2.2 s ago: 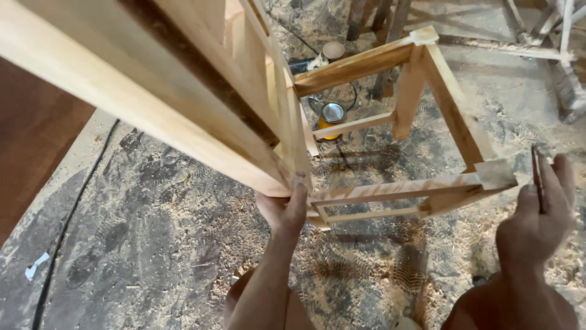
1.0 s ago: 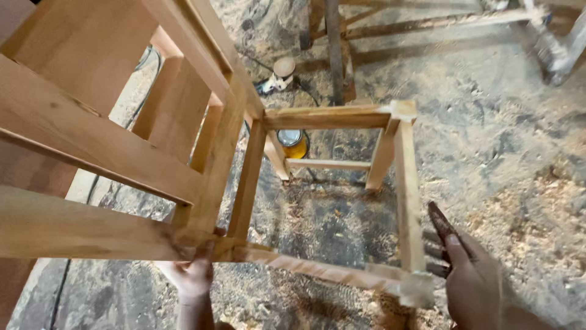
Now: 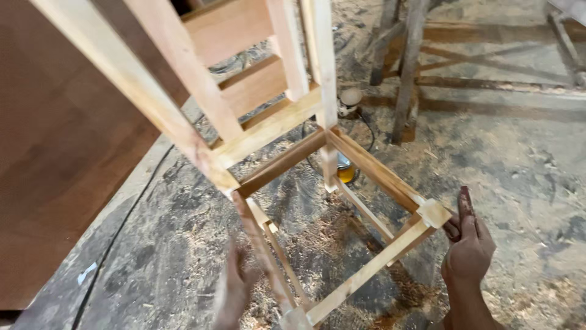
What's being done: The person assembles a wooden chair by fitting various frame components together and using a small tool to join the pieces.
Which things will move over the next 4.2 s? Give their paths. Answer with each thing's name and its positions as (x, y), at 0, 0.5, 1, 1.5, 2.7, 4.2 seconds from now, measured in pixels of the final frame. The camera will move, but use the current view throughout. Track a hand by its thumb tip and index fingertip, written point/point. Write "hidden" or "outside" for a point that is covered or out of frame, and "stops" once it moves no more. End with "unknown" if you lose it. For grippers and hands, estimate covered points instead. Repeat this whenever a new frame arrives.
wooden chair frame: (270, 130) (280, 122) (284, 127) (289, 123) (285, 132) (283, 128)
small folded reddish-brown sandpaper: (466, 205) (430, 222) (395, 199) (385, 187) (380, 183) (408, 152)
left hand: (260, 264)/(234, 235) (246, 283)/(223, 245) (231, 278)/(218, 245) (239, 270)/(225, 238) (256, 182)/(246, 150) (272, 171)/(273, 137)
right hand: (471, 215)/(461, 202) (446, 225)/(428, 218) (406, 212)/(395, 205) (390, 196)/(384, 197) (383, 191)/(382, 182) (413, 162)/(404, 161)

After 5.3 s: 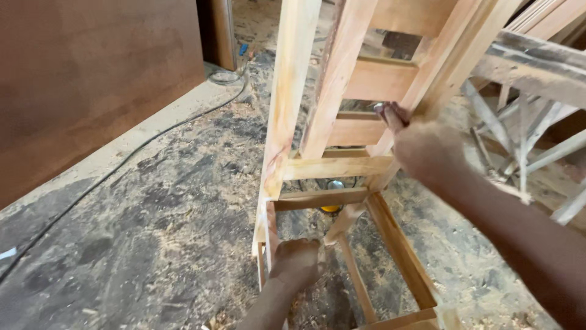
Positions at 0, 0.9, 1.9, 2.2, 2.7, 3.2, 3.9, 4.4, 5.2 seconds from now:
wooden chair frame: (337, 167) (337, 167) (344, 175) (344, 176) (346, 171) (345, 179) (342, 183) (345, 178) (346, 178)
small folded reddish-brown sandpaper: (386, 115) (390, 117) (390, 131) (394, 134) (393, 128) (389, 135) (380, 136) (384, 134) (404, 78)
left hand: (324, 263)/(316, 248) (322, 269)/(312, 255) (385, 103)/(385, 73) (387, 105)/(386, 74) (394, 113)/(391, 74) (386, 115)/(385, 79) (384, 118)/(379, 79) (379, 112)/(379, 75) (380, 112)/(378, 78)
right hand: (396, 128)/(385, 105) (403, 134)/(392, 93) (386, 158)/(407, 162) (399, 145)/(406, 154) (408, 157)/(415, 159) (402, 150)/(391, 130) (387, 162)/(394, 169) (399, 147)/(390, 130) (421, 104)/(415, 89)

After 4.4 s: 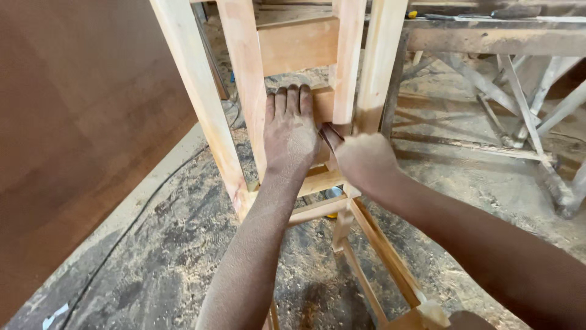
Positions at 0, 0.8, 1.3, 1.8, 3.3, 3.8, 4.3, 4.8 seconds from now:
small folded reddish-brown sandpaper: (329, 137) (328, 83) (333, 92) (329, 93) (327, 100) (326, 107) (329, 97) (326, 88)
left hand: (311, 120)/(301, 86) (314, 119)/(304, 88) (316, 124)/(307, 92) (316, 128)/(306, 94) (306, 127)/(297, 97) (307, 126)/(301, 100) stops
right hand: (345, 146)/(334, 131) (349, 103)/(342, 89) (360, 105)/(339, 83) (355, 119)/(349, 111) (354, 112)/(333, 93) (336, 123)/(341, 107) (353, 113)/(344, 101) (351, 110)/(359, 106)

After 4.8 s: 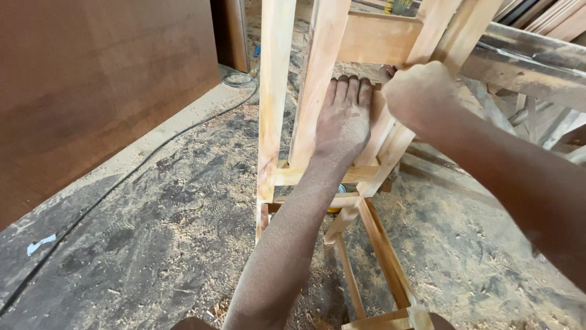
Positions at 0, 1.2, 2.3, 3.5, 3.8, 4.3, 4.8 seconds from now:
left hand: (362, 105)/(362, 79) (359, 100)/(357, 76) (363, 119)/(356, 76) (352, 116)/(354, 78) (352, 112)/(354, 77) (358, 110)/(355, 73) (354, 107)/(350, 77)
right hand: (408, 101)/(417, 99) (426, 90)/(397, 72) (394, 87)/(390, 85) (389, 84)/(398, 88) (394, 88)/(390, 82) (417, 49)/(423, 58) (343, 14)/(331, 26)

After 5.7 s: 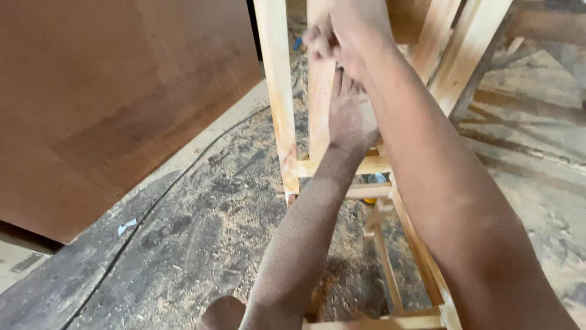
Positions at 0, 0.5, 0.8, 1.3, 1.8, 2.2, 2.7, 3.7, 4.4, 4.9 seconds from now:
wooden chair frame: (355, 166) (361, 177) (361, 177) (352, 170) (357, 175) (361, 166) (359, 163) (358, 169) (360, 171) (370, 171)
small folded reddish-brown sandpaper: hidden (433, 110) (394, 86) (352, 77) (380, 232) (387, 187) (391, 181) (404, 203) (397, 253) (398, 253)
left hand: (391, 104)/(376, 61) (375, 135)/(383, 91) (330, 161)/(313, 125) (306, 115)/(290, 110) (307, 120)/(289, 111) (299, 232)/(285, 210) (296, 229)/(287, 211) (294, 228)/(290, 211) (286, 230)/(278, 219) (305, 234)/(296, 228)
right hand: outside/(319, 2) (440, 122)/(423, 105) (394, 102)/(388, 79) (351, 95)/(349, 78) (385, 238)/(390, 256) (382, 202)/(393, 187) (379, 197)/(385, 192) (411, 214)/(412, 220) (409, 268)/(401, 247) (408, 268)/(401, 249)

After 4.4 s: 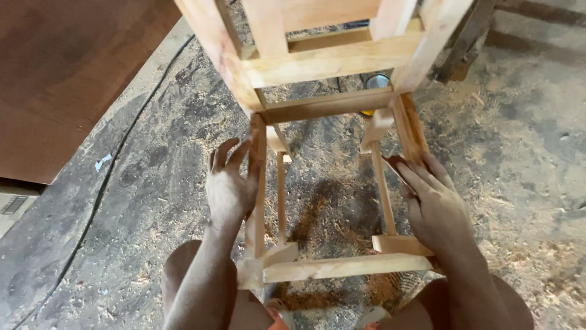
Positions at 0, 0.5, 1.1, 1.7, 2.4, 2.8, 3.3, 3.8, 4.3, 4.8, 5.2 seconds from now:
wooden chair frame: (330, 62) (345, 61) (332, 58) (316, 70) (311, 68) (312, 67) (314, 65) (312, 68) (311, 69) (308, 67) (307, 66)
small folded reddish-brown sandpaper: (396, 170) (396, 170) hidden hidden hidden hidden hidden hidden hidden (274, 149) hidden
left hand: (256, 157)/(247, 145) (290, 159)/(280, 153) (275, 173)/(268, 161) (259, 171)/(259, 160) (252, 163)/(260, 153) (256, 161)/(258, 148) (270, 179)/(257, 149) (269, 184)/(255, 151) (269, 184)/(258, 152) (266, 181)/(258, 148) (265, 180)/(256, 149)
right hand: (409, 186)/(400, 163) (408, 186)/(400, 164) (333, 278)/(331, 279) (273, 150)/(276, 130) (271, 150)/(272, 126) (274, 161)/(274, 137) (276, 147)/(275, 126) (275, 153)/(268, 135) (277, 149)/(276, 127) (286, 158)/(276, 140) (279, 145)/(275, 126)

